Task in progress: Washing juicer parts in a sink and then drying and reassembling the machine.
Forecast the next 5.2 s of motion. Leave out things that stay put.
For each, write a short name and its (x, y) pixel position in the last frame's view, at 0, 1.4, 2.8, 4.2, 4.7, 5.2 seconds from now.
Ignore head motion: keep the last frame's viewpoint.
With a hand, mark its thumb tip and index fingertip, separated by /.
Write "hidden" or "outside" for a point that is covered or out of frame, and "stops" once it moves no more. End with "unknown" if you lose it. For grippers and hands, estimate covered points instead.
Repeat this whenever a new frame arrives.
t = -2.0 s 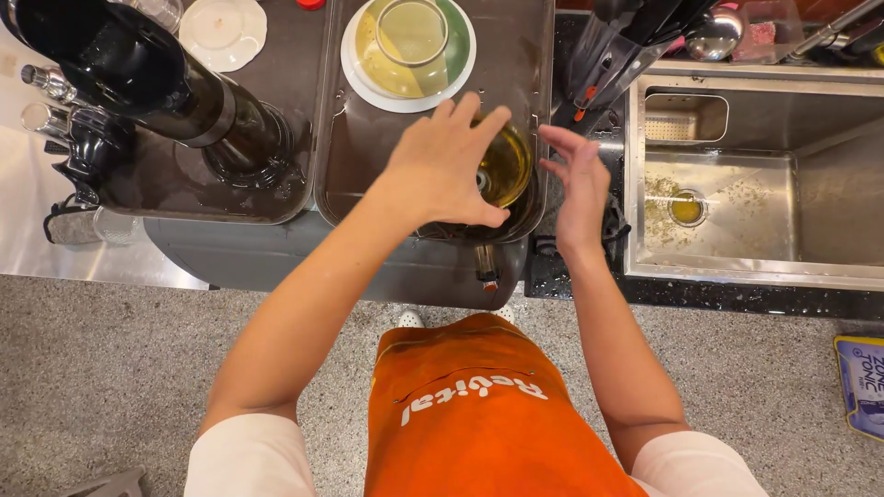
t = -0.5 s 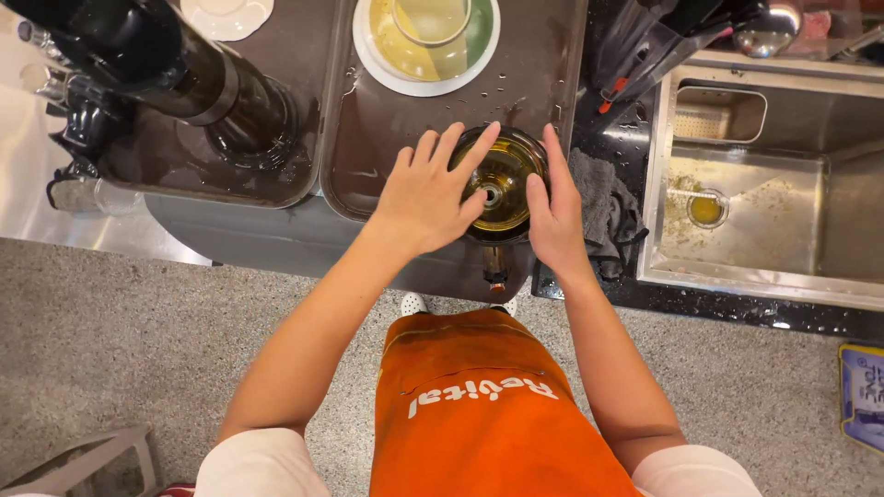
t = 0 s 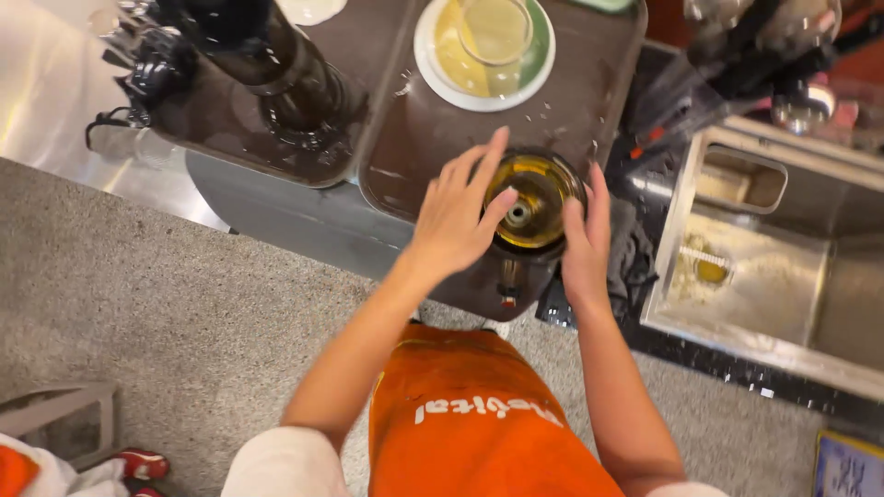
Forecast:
juicer bowl with amber strainer: (528, 203) (337, 259) (537, 405) outside outside outside
black juicer auger: (157, 69) (157, 69) (424, 322) outside outside outside
left hand: (515, 205)/(513, 144) (268, 317)/(257, 235) (388, 371)/(397, 359) outside outside outside
right hand: (569, 205)/(590, 168) (313, 323)/(304, 330) (455, 434)/(458, 444) outside outside outside

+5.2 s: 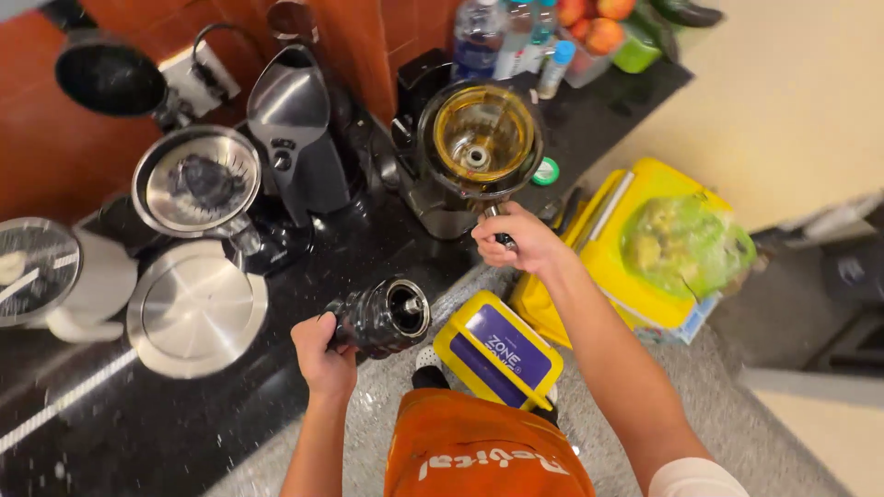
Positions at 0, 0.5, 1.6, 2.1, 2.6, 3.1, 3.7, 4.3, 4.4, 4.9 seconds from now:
juicer bowl with amber strainer: (478, 141) (453, 101) (490, 120) (525, 113) (524, 123) (531, 136) (512, 139) stops
black juicer auger: (380, 318) (422, 346) (459, 308) (481, 75) (461, 79) (486, 67) (471, 60) (473, 70) (469, 67) (456, 71)
left hand: (323, 322)/(339, 339) (378, 382)/(390, 388) (412, 338)/(429, 360) (484, 27)/(427, 34) (485, 48)/(457, 8) (463, 41)/(460, 30) (485, 87)/(455, 48) (486, 42)/(466, 20) (485, 49)/(470, 28) (468, 43)/(451, 41)
right hand: (478, 232)/(499, 237) (464, 184)/(487, 185) (467, 173)/(522, 46) (516, 103)/(495, 24) (490, 101)/(500, 22) (478, 85)/(467, 18) (475, 96)/(472, 26) (466, 102)/(488, 52) (467, 96)/(485, 56) (469, 92)/(456, 51)

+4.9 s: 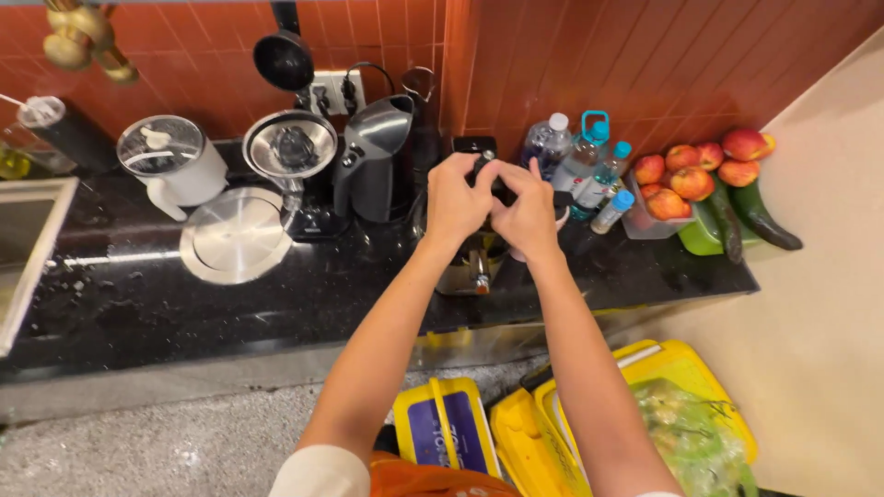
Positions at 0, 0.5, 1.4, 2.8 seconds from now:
juicer bowl with amber strainer: (474, 244) (474, 244) (474, 244) (469, 183)
black juicer auger: (490, 179) (492, 183) (479, 151) (485, 160)
silver juicer motor base: (463, 275) (463, 275) (454, 242) (465, 251)
left hand: (491, 163)/(483, 157) (495, 168)/(491, 159) (384, 373)/(389, 362) (421, 217)/(437, 225)
right hand: (489, 196)/(489, 165) (491, 199)/(503, 173) (434, 264)/(508, 254) (479, 266)/(489, 242)

